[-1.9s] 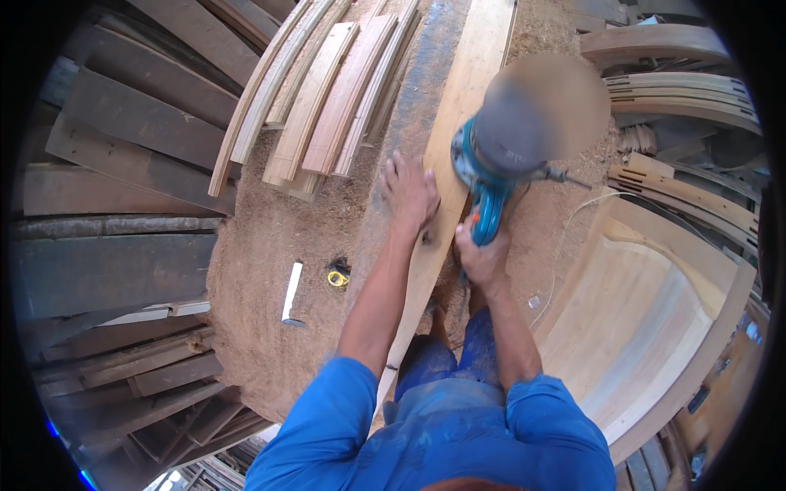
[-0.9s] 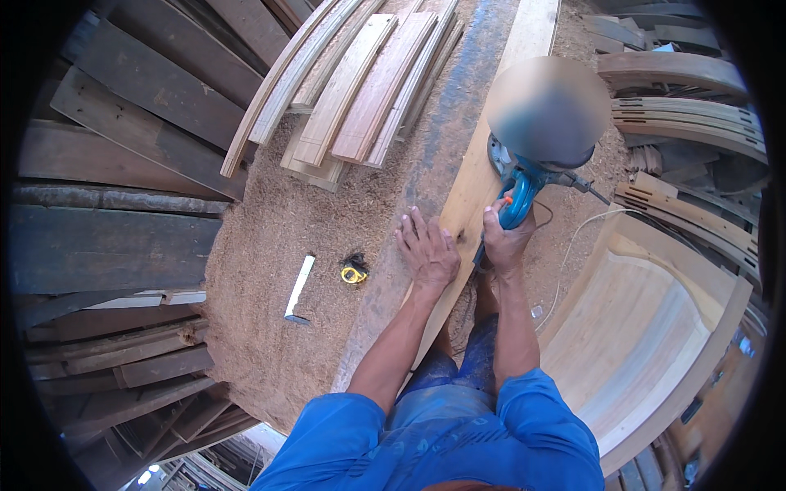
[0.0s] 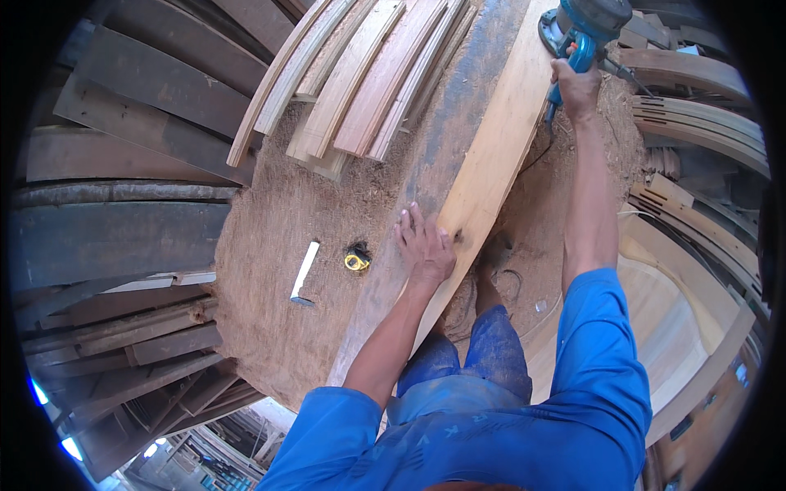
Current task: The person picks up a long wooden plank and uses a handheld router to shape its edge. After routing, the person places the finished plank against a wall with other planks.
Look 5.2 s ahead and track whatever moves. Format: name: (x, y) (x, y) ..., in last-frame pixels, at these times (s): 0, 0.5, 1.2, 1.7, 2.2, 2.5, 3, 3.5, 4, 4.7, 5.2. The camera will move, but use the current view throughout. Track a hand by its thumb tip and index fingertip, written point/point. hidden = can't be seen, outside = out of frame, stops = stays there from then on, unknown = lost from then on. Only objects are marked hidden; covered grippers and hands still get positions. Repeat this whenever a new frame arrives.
teal handheld wood router: (586, 25) (499, 250) (494, 257) (517, 196) (570, 78) (536, 164) (444, 331) (468, 294) (485, 257) (538, 169) (434, 346)
left hand: (443, 233)/(430, 213) (437, 238)/(426, 215) (423, 278)/(412, 260) (421, 280)/(411, 261) (414, 282)/(406, 263) (416, 277)/(407, 259) (398, 305)/(394, 290) (399, 312)/(392, 298) (399, 317)/(391, 302) (397, 316)/(390, 300) (386, 330)/(380, 315)
right hand: (554, 61)/(564, 50) (454, 303)/(466, 294) (440, 300)/(452, 295) (476, 238)/(490, 229) (530, 117)/(545, 103) (487, 224)/(500, 212) (404, 365)/(412, 364) (419, 330)/(430, 326) (444, 291)/(457, 283) (495, 206)/(512, 189) (402, 373)/(409, 370)

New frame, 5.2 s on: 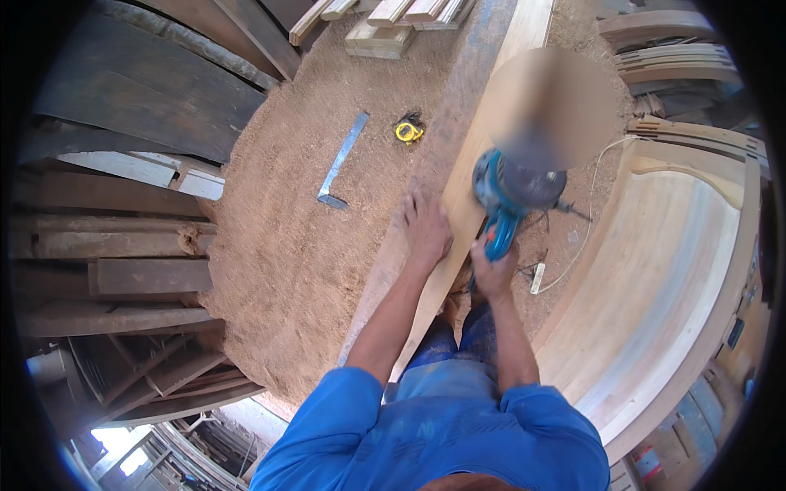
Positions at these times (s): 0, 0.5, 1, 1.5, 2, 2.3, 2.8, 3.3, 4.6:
teal handheld wood router: (517, 182) (512, 189) (520, 151) (545, 86) (557, 42) (540, 96) (515, 190) (484, 255) (544, 103)
left hand: (442, 212)/(432, 200) (434, 243)/(423, 229) (435, 245)/(424, 231) (433, 247)/(422, 232) (430, 245)/(418, 229) (442, 254)/(413, 227) (434, 324)/(418, 286) (417, 291)/(403, 274) (413, 299)/(402, 284)
right hand: (478, 240)/(488, 232) (461, 247)/(474, 235) (481, 208)/(494, 196) (510, 135)/(518, 126) (529, 74)/(537, 64) (508, 151)/(518, 138) (481, 248)/(491, 236) (439, 309)/(450, 302) (508, 153)/(520, 141)

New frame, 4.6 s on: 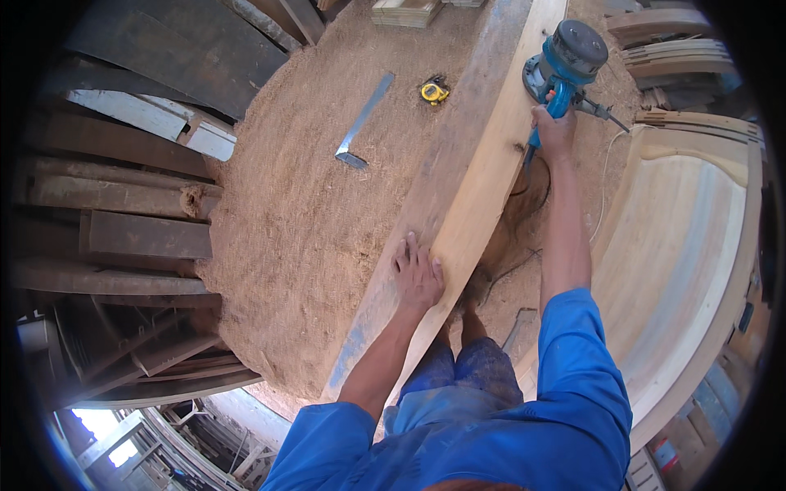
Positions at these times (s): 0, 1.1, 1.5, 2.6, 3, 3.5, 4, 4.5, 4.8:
teal handheld wood router: (566, 64) (503, 235) (524, 193) (512, 220) (451, 334) (475, 291) (496, 244) (533, 155) (496, 251)
left hand: (436, 261)/(423, 247) (441, 254)/(427, 237) (438, 253)/(427, 238) (435, 249)/(424, 232) (396, 328)/(388, 312) (399, 329)/(391, 316) (399, 332)/(390, 318) (394, 330)/(386, 315) (396, 326)/(388, 311)
right hand: (535, 109)/(545, 99) (447, 292)/(461, 282) (477, 241)/(488, 234) (466, 275)/(478, 264) (409, 373)/(419, 368) (424, 337)/(435, 333) (452, 289)/(463, 282) (490, 204)/(502, 185) (448, 302)/(461, 285)

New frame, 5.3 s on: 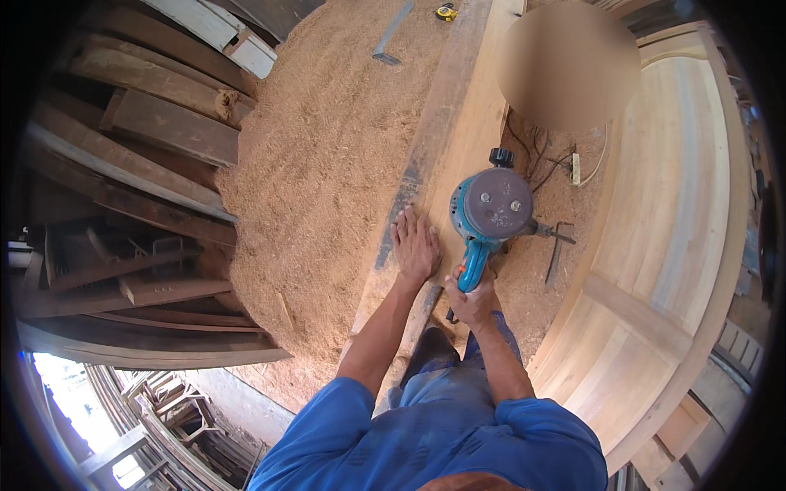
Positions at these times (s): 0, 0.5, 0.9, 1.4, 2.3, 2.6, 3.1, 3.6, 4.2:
teal handheld wood router: (491, 211) (502, 172) (513, 137) (526, 52) (478, 253) (477, 248) (491, 201) (532, 145) (533, 272)
left hand: (434, 225)/(423, 210) (436, 230)/(424, 216) (437, 231)/(426, 217) (431, 237)/(422, 219) (428, 225)/(411, 205) (430, 223)/(414, 203) (433, 221)/(415, 203) (435, 218)/(414, 199) (427, 232)/(400, 207)
right hand: (449, 276)/(463, 258) (457, 240)/(469, 228) (474, 200)/(483, 193) (501, 94)/(506, 88) (438, 315)/(450, 301) (427, 314)/(438, 305) (443, 270)/(457, 256) (509, 189)/(516, 171) (529, 279)/(531, 273)

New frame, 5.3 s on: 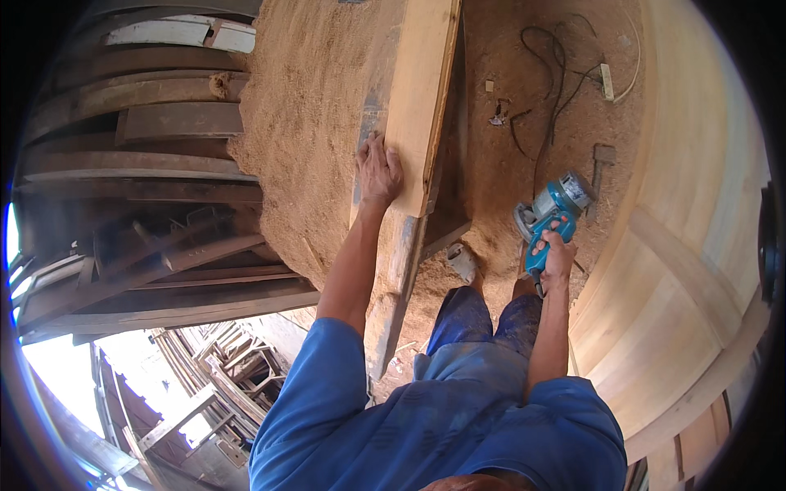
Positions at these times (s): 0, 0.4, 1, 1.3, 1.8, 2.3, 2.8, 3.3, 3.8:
teal handheld wood router: (554, 211) (518, 202) (507, 225) (510, 230) (518, 251) (532, 244) (532, 203) (464, 193) (436, 223)
left hand: (393, 150)/(382, 134) (409, 143)/(391, 123) (505, 164)/(509, 178) (506, 171)/(509, 179) (524, 192)/(509, 203) (529, 178)/(515, 192) (411, 122)/(405, 114) (411, 146)/(405, 126) (404, 150)/(409, 133)
right hand: (547, 231)/(554, 221) (515, 256)/(520, 234) (511, 312)/(514, 284) (523, 316)/(524, 290) (532, 332)/(531, 303) (538, 333)/(540, 306) (530, 285)/(535, 265) (445, 280)/(458, 260) (394, 283)/(401, 278)

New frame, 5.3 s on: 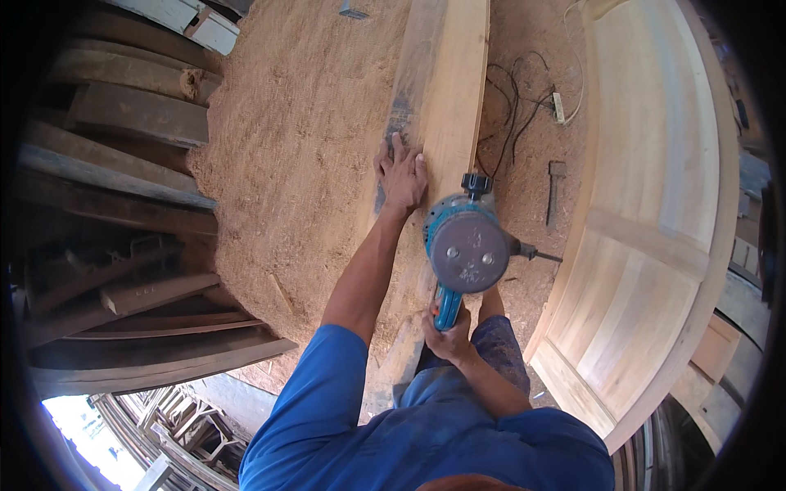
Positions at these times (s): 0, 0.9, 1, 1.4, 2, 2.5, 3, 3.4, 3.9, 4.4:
teal handheld wood router: (465, 252) outside outside outside (467, 235) (493, 63) outside outside outside outside
left hand: (421, 158)/(419, 145) (419, 177)/(418, 164) (419, 180)/(417, 167) (418, 176)/(415, 163) (422, 163)/(419, 151) (425, 160)/(417, 150) (448, 39)/(435, 43) (451, 10)/(441, 13) outside outside
right hand: (427, 313)/(436, 306) (479, 15)/(484, 8) outside (478, 33)/(482, 24) (429, 302)/(440, 291) (465, 127)/(472, 112) (473, 14)/(476, 5) outside outside outside

